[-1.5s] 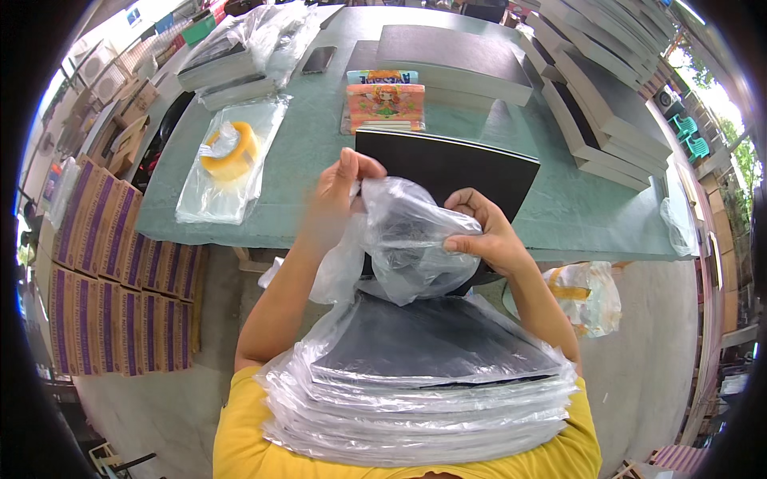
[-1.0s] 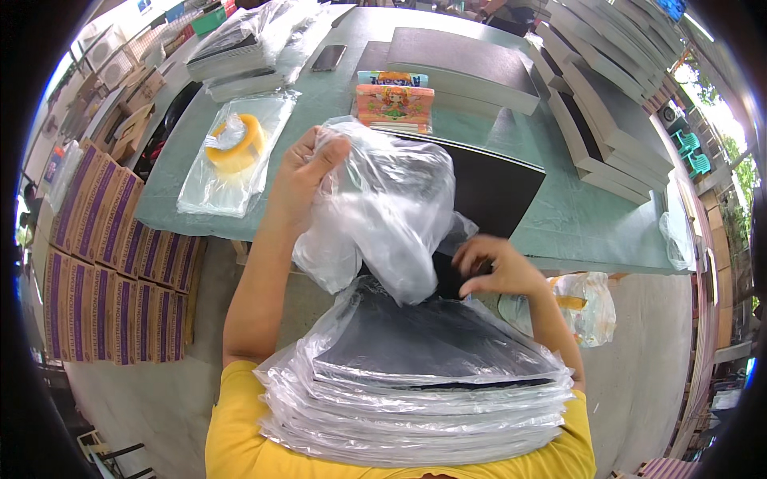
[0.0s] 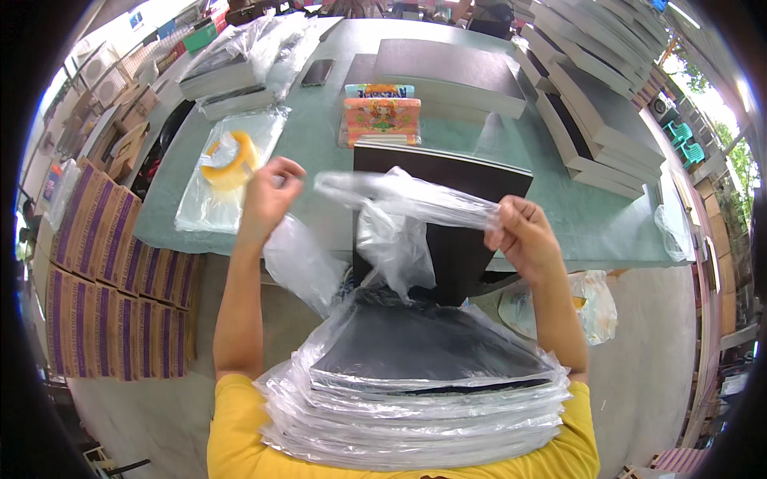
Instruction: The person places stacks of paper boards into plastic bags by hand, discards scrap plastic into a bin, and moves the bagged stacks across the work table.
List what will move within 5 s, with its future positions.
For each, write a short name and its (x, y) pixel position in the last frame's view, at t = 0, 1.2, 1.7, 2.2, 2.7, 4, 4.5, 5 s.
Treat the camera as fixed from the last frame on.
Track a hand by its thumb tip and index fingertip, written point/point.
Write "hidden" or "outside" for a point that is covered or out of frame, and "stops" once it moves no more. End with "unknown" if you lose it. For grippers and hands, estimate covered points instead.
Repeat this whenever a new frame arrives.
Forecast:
clear plastic bag: (401, 222) (445, 261) (455, 238) (437, 205) (434, 296) (438, 342) stops
clear plastic bag: (302, 263) (302, 263) (302, 263) (302, 263) (302, 263) (415, 233) (406, 242) (452, 275)
clear plastic bag: hidden hidden hidden hidden hidden (353, 149) (360, 146) (297, 223)
black and white paper board: (446, 234) (446, 234) (446, 234) (428, 240) (434, 296) (438, 344) stops
left hand: (300, 178)/(296, 180) (369, 297)/(376, 281) (360, 284)/(356, 281) (334, 191)/(368, 158) (332, 289)/(343, 284) (403, 199)/(399, 191) (387, 199)/(387, 194) (282, 206)/(277, 194)
right hand: (503, 206)/(500, 224) (501, 296)/(506, 266) (525, 217)/(520, 198) (551, 238)/(539, 188) (482, 307)/(473, 300) (446, 250)/(440, 223) (454, 237)/(450, 236) (512, 227)/(511, 236)

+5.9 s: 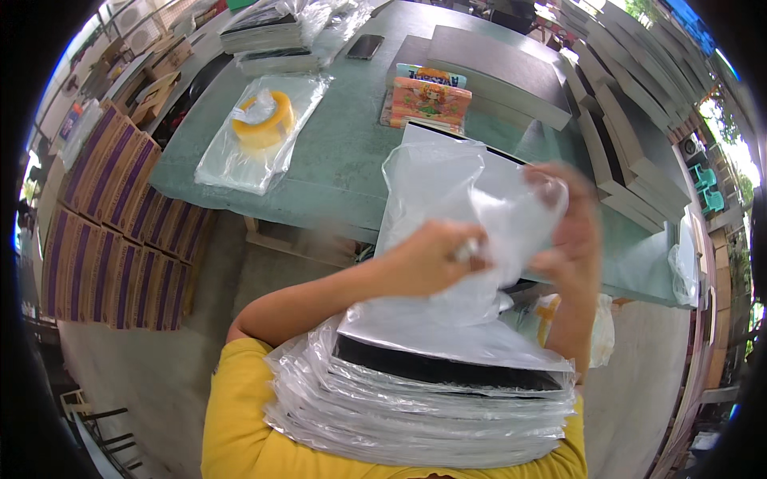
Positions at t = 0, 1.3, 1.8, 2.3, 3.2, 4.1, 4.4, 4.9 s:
clear plastic bag: (479, 222) (488, 228) (372, 229) (482, 209) (427, 321) (436, 337) stops
clear plastic bag: hidden (405, 172) (405, 172) (405, 172) hidden (444, 240) (493, 253) (451, 208)
black and white paper board: (449, 198) (449, 198) (449, 198) (471, 250) (428, 321) (447, 337) stops
left hand: (486, 270)/(478, 249) (372, 277)/(375, 271) (299, 189)/(305, 162) (337, 151)/(362, 128) (343, 281)/(349, 271) (444, 212)/(445, 196) (469, 216)/(465, 208) (439, 173)/(413, 179)
right hand: (517, 231)/(524, 229) (530, 228)/(520, 216) (507, 245)/(504, 221) (560, 242)/(568, 213) (514, 304)/(493, 298) (494, 238)/(485, 239) (536, 191)/(511, 190) (482, 252)/(475, 220)

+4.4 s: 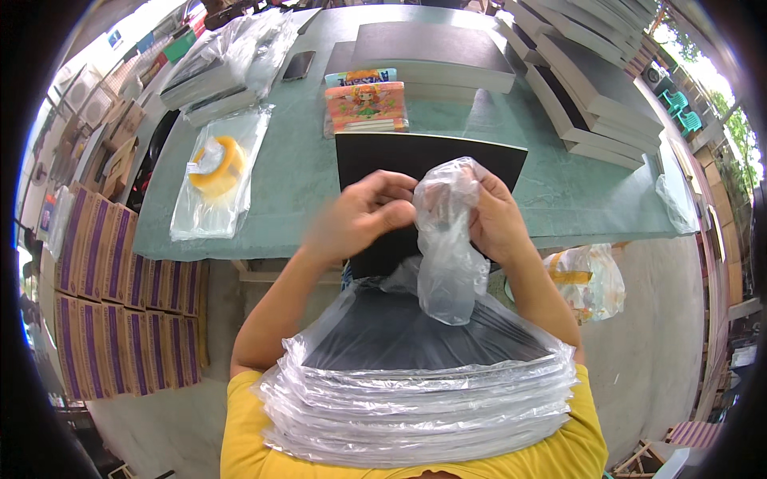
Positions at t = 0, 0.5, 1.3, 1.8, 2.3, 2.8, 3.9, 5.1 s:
clear plastic bag: (449, 239) (392, 208) (436, 224) (438, 254) (420, 225) (384, 239) (429, 204) (415, 216)
black and white paper board: (419, 168) (419, 168) (419, 168) (419, 168) (419, 168) (419, 168) (419, 168) (395, 254)
left hand: (412, 210)/(409, 203) (369, 178)/(346, 191) (385, 206)/(377, 217) (427, 240)/(415, 222) (355, 216)/(351, 205) (379, 231)/(375, 227) (320, 249)/(332, 226) (312, 219)/(327, 187)
right hand: (477, 164)/(451, 171) (433, 243)/(422, 211) (449, 176)/(435, 193) (456, 196)/(460, 185) (486, 176)/(472, 170) (414, 225)/(404, 189) (507, 230)/(508, 211) (562, 238)/(555, 207)

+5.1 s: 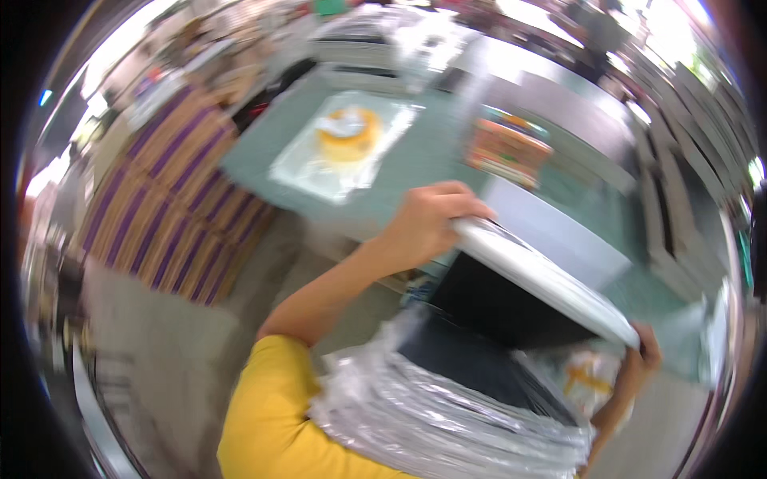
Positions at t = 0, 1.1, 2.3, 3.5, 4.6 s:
stack of plastic-bagged boards: (443, 413) (450, 382) (571, 309) (579, 306) (548, 320)
clear plastic bag: (712, 368) (712, 368) (712, 368) (709, 349) (688, 352)
left hand: (469, 234)/(498, 216) (473, 357)/(480, 360) (581, 294)/(597, 227) (600, 308)/(613, 247) (577, 319)/(577, 295)
right hand: (624, 352)/(633, 324) (529, 340)/(517, 348) (678, 339)/(684, 343) (676, 342)/(680, 348) (706, 320)/(703, 313)

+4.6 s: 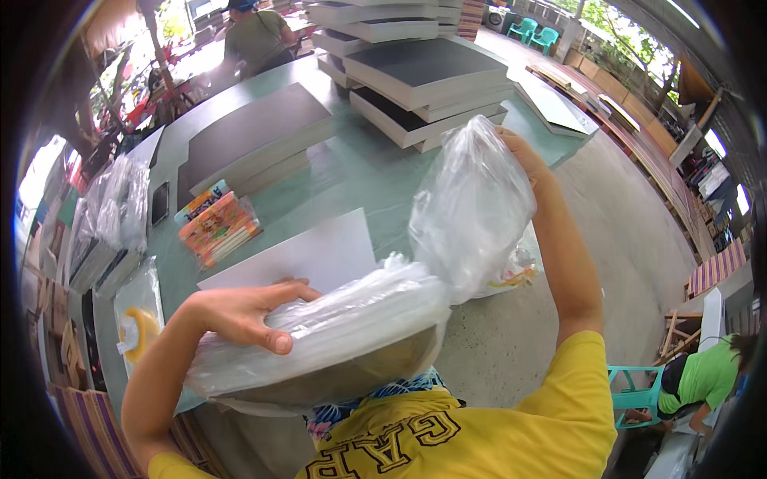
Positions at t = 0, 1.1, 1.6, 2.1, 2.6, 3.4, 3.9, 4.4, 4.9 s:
stack of plastic-bagged boards: (330, 335) (379, 453) stops
clear plastic bag: (471, 210) (248, 324) (299, 310) (228, 386) (273, 338) (264, 318) (289, 346) (251, 304) (318, 342)
black and white paper board: (306, 257) (306, 257) (306, 257) (306, 257) (306, 257) (306, 257) (306, 257) (317, 303) (320, 346)
left hand: (293, 360)/(317, 300) (200, 324)/(193, 310) (318, 375)/(320, 368) (175, 317)/(201, 331) (183, 308)/(204, 307) (198, 330)/(211, 320) (263, 383)/(246, 376) (181, 325)/(171, 292) (247, 369)/(241, 352)
right hand: (483, 133)/(471, 134) (356, 267)/(340, 243) (375, 211)/(363, 136) (333, 356)/(319, 344) (367, 221)/(358, 239) (391, 217)/(353, 222) (392, 316)/(382, 314) (392, 246)/(362, 225) (394, 302)/(378, 297)

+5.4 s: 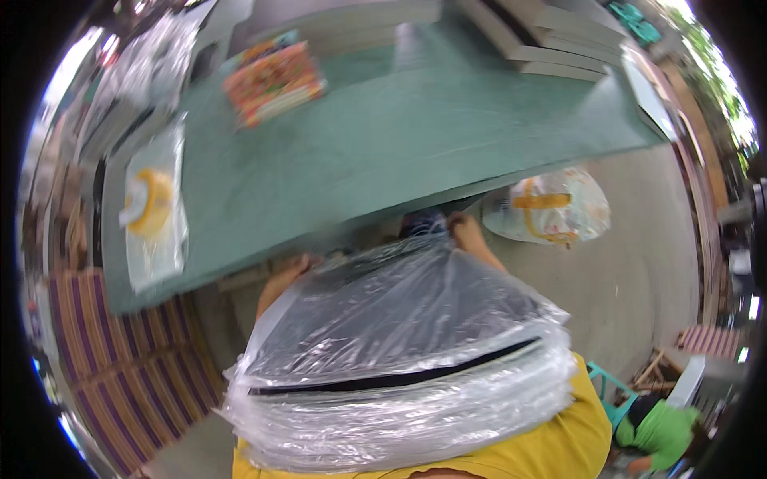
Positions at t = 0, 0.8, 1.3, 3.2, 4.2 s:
stack of plastic-bagged boards: (401, 395) (401, 395) (401, 395) (370, 222) (309, 169)
clear plastic bag: (401, 311) (376, 314) (376, 314) hidden hidden
black and white paper board: (401, 314) (376, 316) (376, 316) hidden hidden
left hand: (314, 277)/(312, 268) (216, 314)/(252, 289) (243, 308)/(266, 283) (274, 270)/(235, 214) (197, 249)/(193, 223)
right hand: (451, 227)/(444, 225) (578, 228)/(517, 213) (522, 276)/(475, 251) (556, 248)/(510, 146) (418, 257)/(451, 166)

